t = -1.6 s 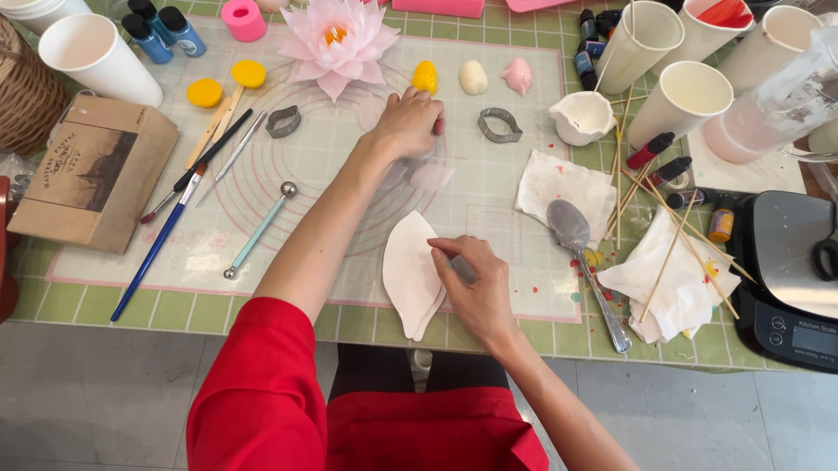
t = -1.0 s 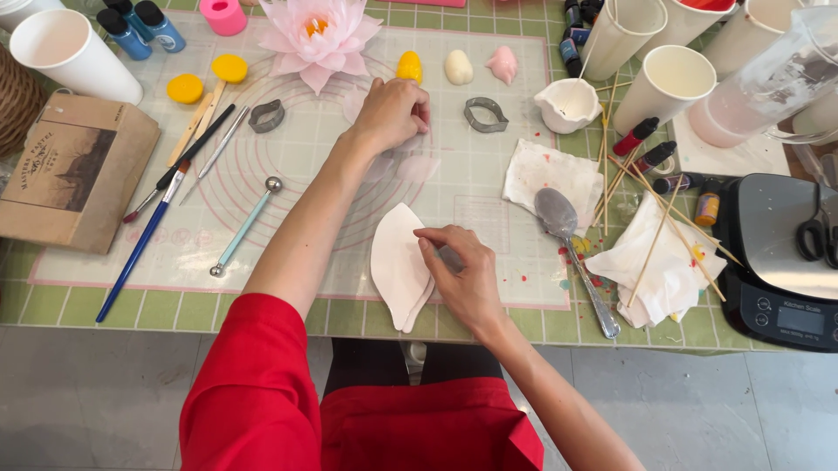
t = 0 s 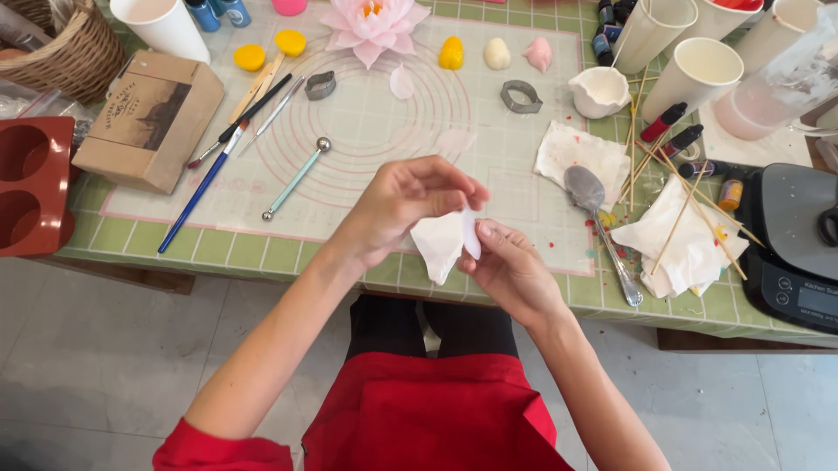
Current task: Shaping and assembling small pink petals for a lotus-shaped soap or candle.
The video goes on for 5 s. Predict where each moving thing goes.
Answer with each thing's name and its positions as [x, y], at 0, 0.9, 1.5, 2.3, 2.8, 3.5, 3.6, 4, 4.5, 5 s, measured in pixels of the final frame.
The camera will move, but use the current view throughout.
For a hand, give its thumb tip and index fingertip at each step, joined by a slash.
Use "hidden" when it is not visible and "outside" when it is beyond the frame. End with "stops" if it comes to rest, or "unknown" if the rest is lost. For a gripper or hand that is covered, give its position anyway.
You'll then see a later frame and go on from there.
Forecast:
white leaf-shaped silicone veiner mold: [440, 239] [456, 216] [457, 217] [450, 219] stops
thin pale pink petal: [471, 233] [430, 248] [444, 235] [441, 242] [437, 248] hidden hidden hidden hidden hidden
left hand: [462, 195]/[472, 184] [430, 247]/[436, 227] [443, 245]/[452, 213] [441, 252]/[440, 236] [417, 237]/[418, 215] [417, 243]/[422, 224] [418, 242]/[423, 223] [413, 242]/[422, 224] [434, 280]/[433, 269] [435, 282]/[435, 268]
right hand: [488, 225]/[472, 231] [490, 191]/[483, 193] [489, 184]/[485, 187] [485, 196]/[481, 196] [465, 236]/[461, 226] [441, 269]/[442, 250] [441, 268]/[442, 249] [449, 279]/[446, 255] [449, 305]/[450, 254] [456, 289]/[447, 261]

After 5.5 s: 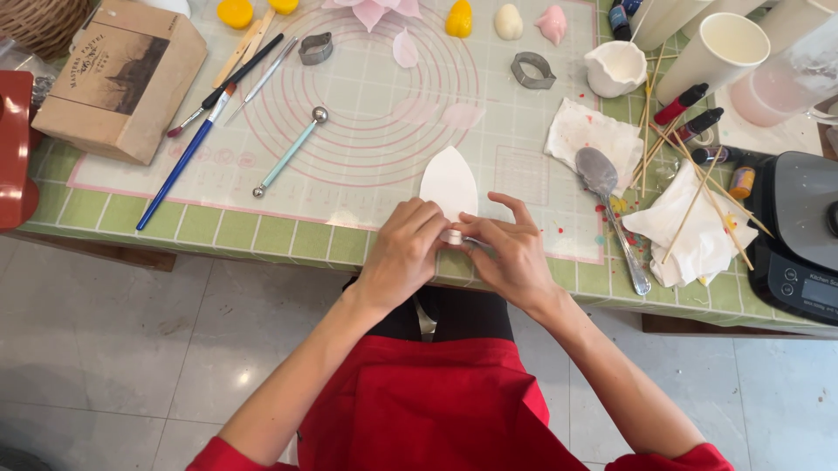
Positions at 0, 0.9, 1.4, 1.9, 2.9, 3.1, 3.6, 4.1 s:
left hand: [440, 239]/[447, 231] [453, 234]/[447, 228] [462, 254]/[450, 224] [434, 227]/[439, 219] [429, 222]/[440, 211] [433, 221]/[436, 211] [439, 223]/[443, 197] [437, 215]/[438, 202]
right hand: [467, 246]/[465, 232] [472, 237]/[467, 217] [467, 233]/[464, 217] [468, 240]/[465, 217] [471, 230]/[477, 191] [466, 237]/[467, 190] [476, 222]/[466, 201] [472, 221]/[464, 196]

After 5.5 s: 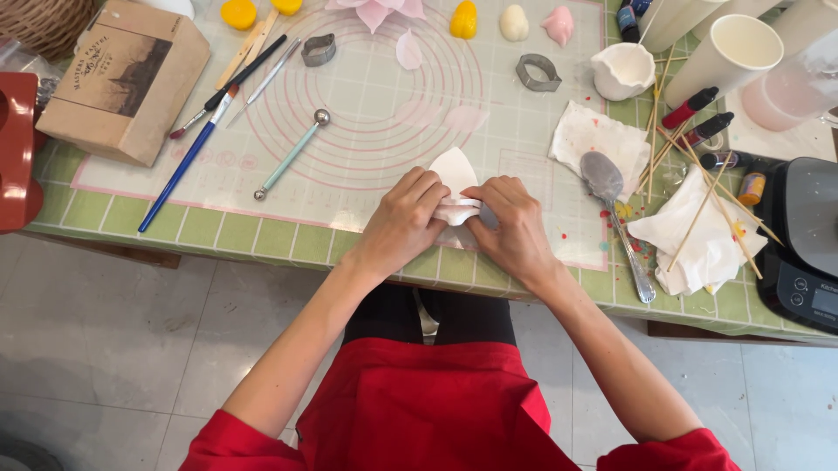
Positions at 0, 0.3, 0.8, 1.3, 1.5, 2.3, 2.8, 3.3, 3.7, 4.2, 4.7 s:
white leaf-shaped silicone veiner mold: [456, 191] [454, 192] [454, 190] [453, 187] [452, 190] [454, 178] [457, 182] [453, 190] [455, 188] [452, 199] [448, 209]
left hand: [439, 218]/[444, 199] [438, 219]/[444, 203] [440, 218]/[446, 207] [436, 215]/[442, 210] [442, 219]/[441, 215] [460, 201]/[452, 196] [431, 204]/[442, 192] [434, 207]/[441, 184] [442, 208]/[452, 187] [449, 236]/[447, 220] [445, 184]/[438, 199]
right hand: [474, 217]/[468, 195] [474, 224]/[468, 193] [479, 218]/[471, 205] [475, 226]/[474, 205] [476, 228]/[472, 205] [467, 219]/[465, 201] [459, 211]/[472, 194] [475, 204]/[462, 186] [475, 207]/[462, 193] [474, 215]/[456, 197] [461, 250]/[467, 216]

